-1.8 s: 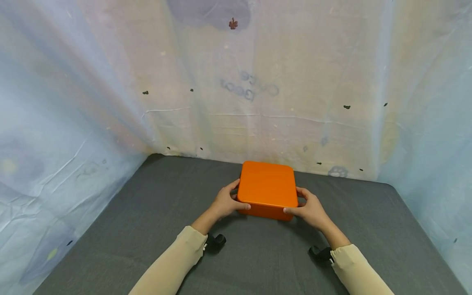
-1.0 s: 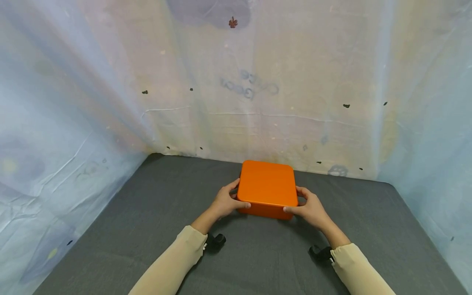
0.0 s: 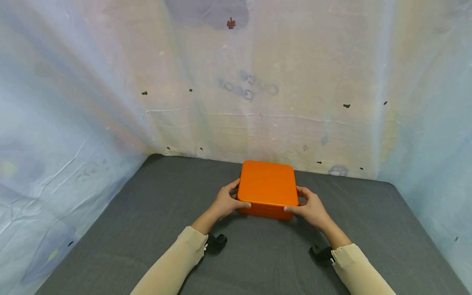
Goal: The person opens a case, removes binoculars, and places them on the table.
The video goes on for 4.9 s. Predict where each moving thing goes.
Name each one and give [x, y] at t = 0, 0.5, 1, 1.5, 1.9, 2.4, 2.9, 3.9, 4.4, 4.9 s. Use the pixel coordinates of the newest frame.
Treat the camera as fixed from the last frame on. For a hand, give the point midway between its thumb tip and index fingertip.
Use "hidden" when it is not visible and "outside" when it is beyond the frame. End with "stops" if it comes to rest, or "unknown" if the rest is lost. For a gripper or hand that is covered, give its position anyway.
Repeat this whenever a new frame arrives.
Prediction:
orange square lid: [268, 184] [268, 184] [267, 183] [267, 183] [267, 184] [268, 183] [267, 184] [268, 178] [268, 175] [266, 173]
left hand: [242, 191] [242, 193] [242, 189] [242, 189] [242, 189] [243, 189] [241, 190] [242, 186] [241, 183] [238, 182]
right hand: [287, 197] [287, 199] [288, 195] [287, 197] [287, 196] [288, 196] [287, 196] [289, 193] [289, 190] [287, 187]

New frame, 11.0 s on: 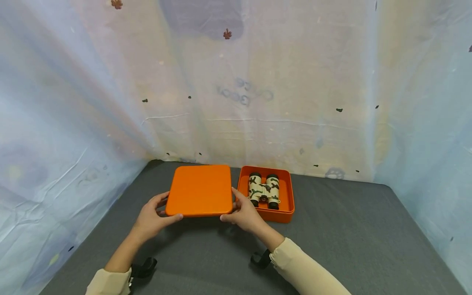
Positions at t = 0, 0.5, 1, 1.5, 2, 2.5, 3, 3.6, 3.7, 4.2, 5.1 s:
orange square lid: [200, 190] [198, 193] [196, 198] [196, 201] [196, 204] [196, 205] stops
left hand: [171, 203] [170, 206] [169, 211] [169, 214] [169, 216] [169, 219] [169, 220] [169, 220] [169, 220] [169, 221] [167, 217]
right hand: [223, 202] [221, 204] [220, 210] [219, 213] [218, 219] [219, 222] [218, 223] stops

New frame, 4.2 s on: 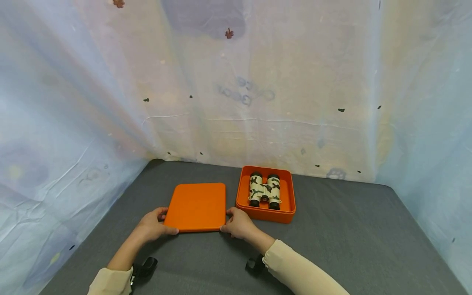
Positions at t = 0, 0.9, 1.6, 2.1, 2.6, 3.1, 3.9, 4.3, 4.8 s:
left hand: [169, 221] [168, 216] [195, 196] [219, 192] [234, 193] [236, 192] stops
right hand: [219, 224] [219, 226] [234, 228] [244, 221] [250, 211] [256, 202] [261, 191] stops

